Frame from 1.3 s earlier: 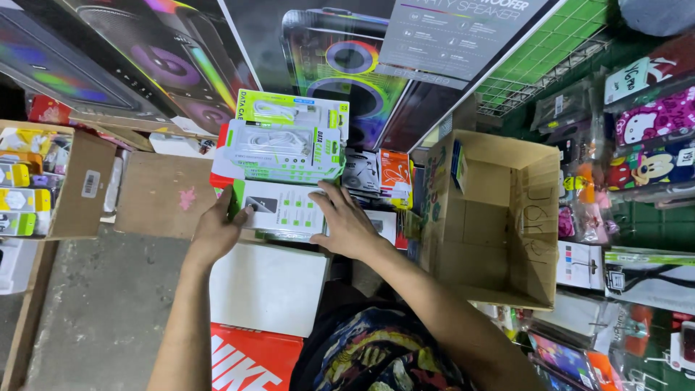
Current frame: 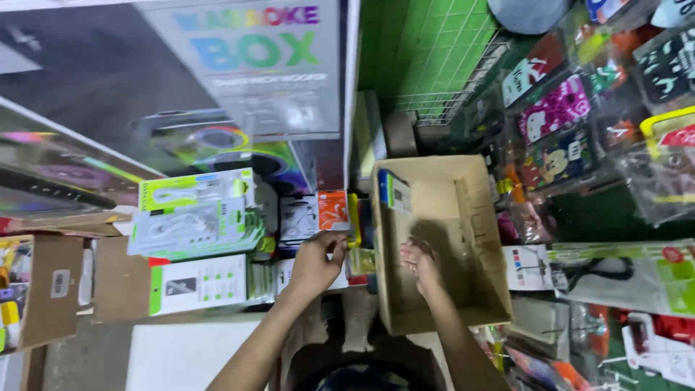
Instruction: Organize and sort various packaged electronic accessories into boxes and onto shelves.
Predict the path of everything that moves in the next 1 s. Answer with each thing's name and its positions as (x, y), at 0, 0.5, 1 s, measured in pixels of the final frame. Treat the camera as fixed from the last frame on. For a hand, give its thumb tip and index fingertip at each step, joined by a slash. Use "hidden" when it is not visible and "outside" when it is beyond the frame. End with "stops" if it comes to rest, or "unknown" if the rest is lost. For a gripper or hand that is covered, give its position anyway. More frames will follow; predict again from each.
left hand: (342, 245)/(343, 237) (388, 195)/(375, 179) (392, 199)/(375, 179)
right hand: (409, 246)/(406, 240) (418, 189)/(414, 193) (387, 206)/(389, 195)

